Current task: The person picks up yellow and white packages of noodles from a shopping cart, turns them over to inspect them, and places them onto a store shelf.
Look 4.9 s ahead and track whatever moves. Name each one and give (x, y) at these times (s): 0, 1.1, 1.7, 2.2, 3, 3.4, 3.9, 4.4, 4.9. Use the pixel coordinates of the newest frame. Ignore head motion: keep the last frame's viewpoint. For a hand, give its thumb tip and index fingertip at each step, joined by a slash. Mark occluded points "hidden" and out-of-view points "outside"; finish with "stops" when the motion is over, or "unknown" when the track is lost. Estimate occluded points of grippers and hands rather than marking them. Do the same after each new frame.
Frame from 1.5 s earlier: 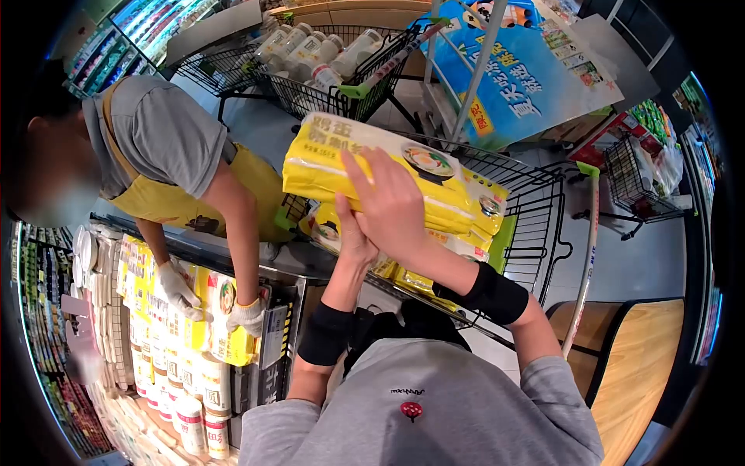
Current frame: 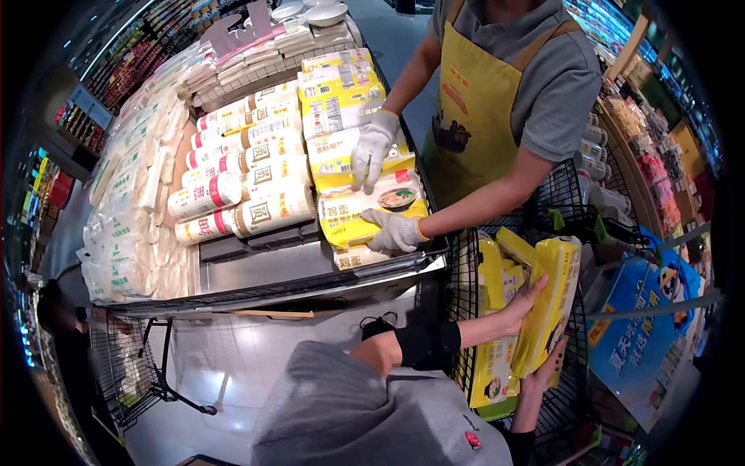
yellow and white noodle package: (547, 305) (551, 319) (552, 316) (541, 321) (521, 320) (526, 321) (523, 311) (547, 316) (543, 317)
left hand: (544, 275)/(549, 274) (559, 299)/(552, 290) (551, 300)/(549, 283) (536, 292)/(538, 281) (524, 285)/(519, 281) (528, 281)/(521, 283) (516, 252)/(525, 262) (563, 268)/(551, 276) (546, 266)/(538, 278)
right hand: (562, 342)/(549, 327) (558, 338)/(551, 324) (567, 341)/(556, 326) (565, 342)/(553, 329) (565, 350)/(559, 341) (571, 347)/(565, 339) (578, 337)/(574, 330) (579, 342)/(572, 326) (576, 340)/(567, 325)

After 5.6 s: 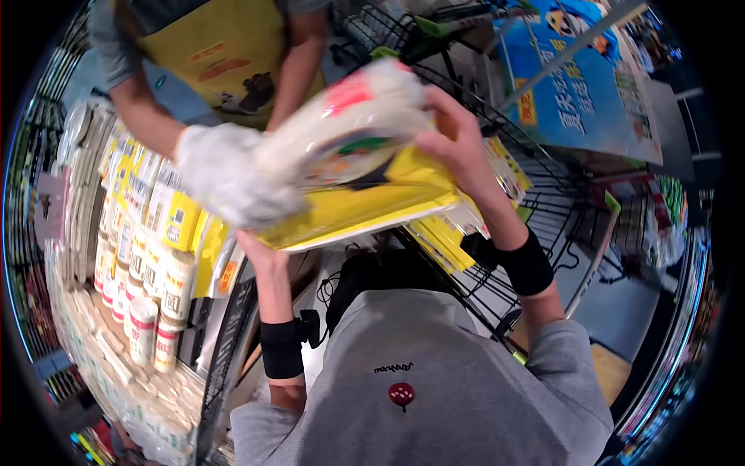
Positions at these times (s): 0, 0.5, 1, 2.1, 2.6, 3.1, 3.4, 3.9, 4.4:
yellow and white noodle package: (349, 157) (214, 224) stops
yellow and white noodle package: (504, 172) (504, 172) (497, 168) (539, 149) (584, 168) (581, 159) (579, 169) (501, 207) (491, 150)
left hand: (235, 209)/(249, 189) (379, 171)/(392, 174) (455, 165)/(459, 171) (453, 158)/(462, 173) (517, 142)/(541, 159) (541, 174)/(552, 168) (532, 176)/(545, 172) (458, 165)/(488, 172) (442, 208)/(456, 191)
right hand: (408, 139)/(401, 100) (481, 143)/(474, 149) (517, 172)/(524, 165) (556, 157)/(558, 152) (630, 180)/(632, 172) (621, 226)/(624, 214) (619, 218)/(620, 205) (576, 169)/(584, 166) (566, 141)/(563, 142)

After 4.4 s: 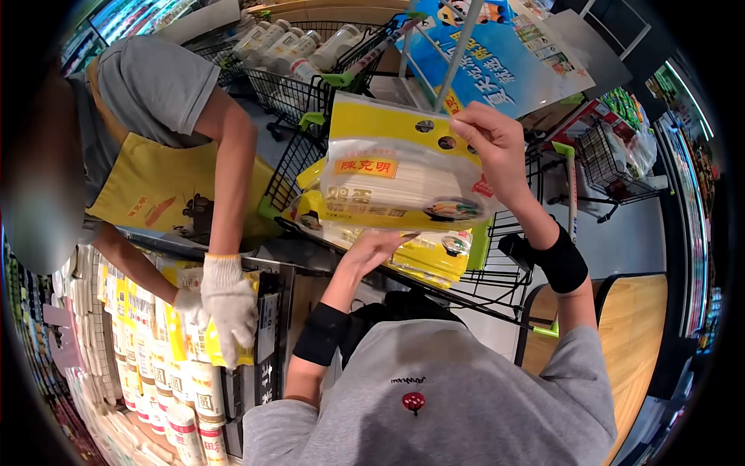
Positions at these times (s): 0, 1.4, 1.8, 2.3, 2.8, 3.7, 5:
yellow and white noodle package: (404, 167) (415, 141) (423, 151) (437, 169) (452, 177) (453, 187) (430, 165)
left hand: (396, 233)/(405, 213) (378, 178)/(410, 171) (361, 175)/(368, 176) (378, 161)/(384, 153) (388, 168)/(388, 165) (402, 168)/(394, 181) (394, 186)/(402, 184)
right hand: (455, 126)/(455, 127) (479, 136)/(474, 138) (462, 133)/(458, 136) (496, 149)/(489, 155) (515, 165)/(508, 167) (511, 175)/(505, 179) (459, 178)/(425, 173)

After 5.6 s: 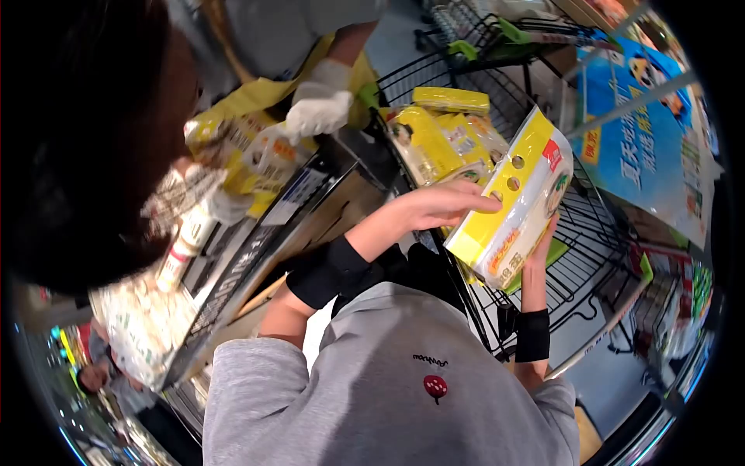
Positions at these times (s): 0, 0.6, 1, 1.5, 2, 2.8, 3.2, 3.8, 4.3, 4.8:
yellow and white noodle package: (516, 200) (468, 252) (456, 268) (462, 266) (460, 256) (424, 260) (410, 261) (411, 253) (432, 215) (436, 186)
left hand: (498, 206)/(504, 210) (439, 281)/(450, 282) (417, 296)/(427, 305) (419, 294)/(429, 290) (416, 281)/(433, 273) (432, 278)/(390, 219) (404, 258)/(379, 211) (377, 224)/(403, 201) (401, 185)/(414, 166) (454, 180)/(412, 130)
right hand: (554, 212)/(531, 194) (499, 284)/(488, 264) (474, 295)/(471, 276) (469, 302)/(467, 285) (467, 296)/(465, 277) (463, 231)/(431, 215) (447, 231)/(418, 223) unknown

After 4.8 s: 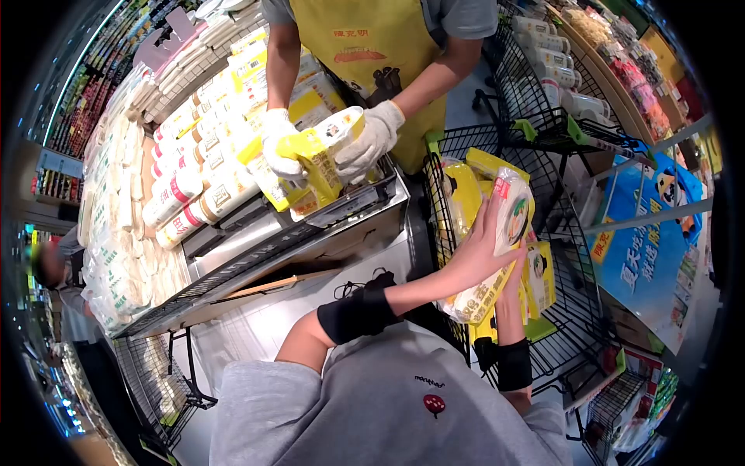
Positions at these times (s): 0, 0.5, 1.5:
left hand: (517, 248)/(496, 196) (500, 213)/(511, 219) (473, 210)/(474, 193)

